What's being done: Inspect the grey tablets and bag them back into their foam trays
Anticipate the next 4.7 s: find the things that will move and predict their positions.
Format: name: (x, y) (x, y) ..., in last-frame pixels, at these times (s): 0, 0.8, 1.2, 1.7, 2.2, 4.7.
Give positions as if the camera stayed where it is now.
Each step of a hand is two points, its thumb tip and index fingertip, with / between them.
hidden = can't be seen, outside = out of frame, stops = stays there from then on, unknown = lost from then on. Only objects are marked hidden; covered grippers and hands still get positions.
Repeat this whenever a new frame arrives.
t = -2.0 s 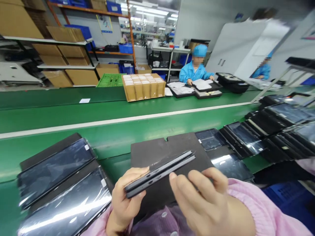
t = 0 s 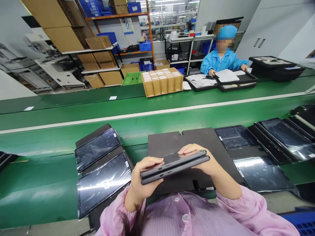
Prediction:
grey tablet with clear film: (176, 171) (165, 144) (165, 142) (163, 139) (160, 139) (154, 156)
grey tablet with clear film: (174, 163) (165, 137) (164, 132) (162, 130) (159, 135) (154, 152)
left hand: (161, 180)/(154, 164) (149, 148)/(145, 143) (145, 139)/(143, 137) (149, 137)/(146, 137) (151, 145)/(148, 141) (154, 155)/(151, 146)
right hand: (188, 168)/(184, 156) (178, 144)/(183, 146) (176, 140)/(176, 139) (164, 130)/(162, 134) (164, 139)/(163, 144) (163, 152)/(159, 145)

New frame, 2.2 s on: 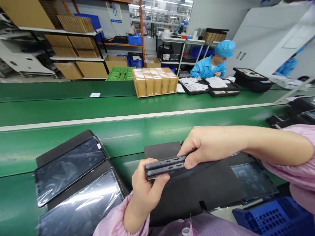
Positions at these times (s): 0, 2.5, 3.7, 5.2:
grey tablet with clear film: (177, 168) (172, 195) (181, 166) (186, 173)
grey tablet with clear film: (176, 161) (170, 187) (180, 159) (184, 164)
left hand: (165, 176)/(158, 168) (170, 190)/(163, 176) (161, 170)/(153, 164) (165, 183)/(158, 168)
right hand: (187, 169)/(185, 177) (188, 192)/(177, 176) (208, 172)/(193, 173) (203, 168)/(206, 150)

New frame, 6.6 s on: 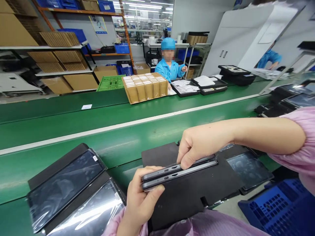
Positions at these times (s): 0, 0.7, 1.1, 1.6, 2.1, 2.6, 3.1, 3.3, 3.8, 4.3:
grey tablet with clear film: (180, 176) (178, 185) (176, 175) (175, 170) (181, 178) (175, 183) (185, 178) (178, 175) (172, 167) (172, 165)
grey tablet with clear film: (177, 168) (176, 178) (174, 165) (172, 157) (179, 170) (172, 174) (183, 169) (175, 160) (168, 149) (168, 149)
left hand: (161, 184)/(158, 176) (161, 189)/(157, 181) (159, 180)/(151, 171) (160, 177)/(154, 175) (164, 193)/(158, 187) (161, 191)/(154, 187) (171, 192)/(160, 187) (166, 184)/(155, 183) (157, 170)/(150, 169) (157, 169)/(151, 169)
right hand: (183, 172)/(179, 174) (184, 177)/(181, 185) (197, 165)/(182, 148) (194, 168)/(191, 160) (204, 179)/(193, 169) (206, 181)/(194, 170) (203, 176)/(194, 168) (197, 166)/(191, 161) (189, 154)/(180, 147) (188, 154)/(179, 147)

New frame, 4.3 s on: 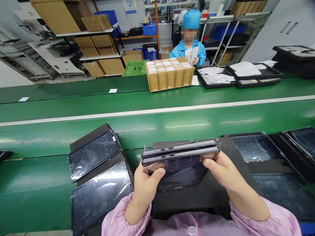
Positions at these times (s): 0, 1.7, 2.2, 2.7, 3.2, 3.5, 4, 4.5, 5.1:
grey tablet with clear film: (180, 168) (187, 203) (187, 222) (198, 215) (182, 198) (178, 187) (176, 178) (177, 181) (181, 194)
grey tablet with clear film: (179, 149) (203, 189) (200, 214) (212, 204) (188, 195) (184, 186) (186, 177) (185, 179) (188, 193)
left hand: (163, 169)/(157, 165) (154, 171)/(159, 165) unknown
right hand: (202, 161)/(193, 149) (208, 235)/(201, 211) outside/(203, 228) (208, 221)/(199, 194) (178, 158)/(177, 160) (174, 146)/(169, 137) (177, 147)/(173, 139) (177, 152)/(172, 138) (178, 156)/(172, 135)

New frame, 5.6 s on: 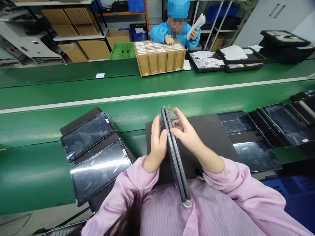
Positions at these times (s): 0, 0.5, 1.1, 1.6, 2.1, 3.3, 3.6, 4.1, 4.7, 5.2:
grey tablet with clear film: (173, 156) (194, 185) (184, 142) (186, 134) (186, 137) (194, 168) (193, 167) (184, 151) (186, 147) (191, 145)
grey tablet with clear film: (179, 154) (204, 185) (191, 139) (195, 129) (195, 132) (207, 168) (203, 168) (191, 150) (192, 145) (199, 141)
left hand: (166, 134)/(162, 118) (181, 152)/(186, 124) (164, 102)/(171, 96) (166, 101)/(170, 94) (162, 103)/(167, 97) (175, 133)/(167, 110) (174, 126)/(168, 109) (170, 115)/(168, 106) (172, 114)/(170, 107) (177, 114)/(172, 104)
right hand: (170, 131)/(172, 111) (195, 133)/(189, 115) (175, 97)/(170, 91) (173, 96)/(167, 92) (169, 96)/(165, 91) (198, 126)/(184, 108) (194, 119)/(181, 107) (182, 111)/(174, 106) (184, 112)/(176, 106) (187, 112)/(178, 107)

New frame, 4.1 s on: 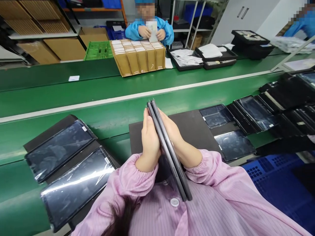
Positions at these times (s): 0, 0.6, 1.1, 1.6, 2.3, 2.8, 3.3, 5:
grey tablet with clear film: (166, 152) (168, 148) (173, 145) (173, 145) (154, 128) (157, 149) (163, 151) (152, 171)
grey tablet with clear film: (172, 150) (173, 145) (179, 140) (180, 140) (142, 94) (151, 95) (156, 106) (194, 161)
left hand: (148, 117)/(147, 108) (151, 116)/(149, 108) (156, 115)/(151, 105) (158, 116)/(153, 107) (126, 152)/(145, 140) (155, 170)/(151, 152) (154, 178)/(154, 162) (132, 205)/(135, 186)
right hand: (160, 112)/(153, 107) (163, 112)/(155, 107) (166, 112)/(157, 108) (166, 113)/(155, 109) (172, 128)/(176, 124) (168, 141)/(178, 152) (177, 193)/(188, 190) outside

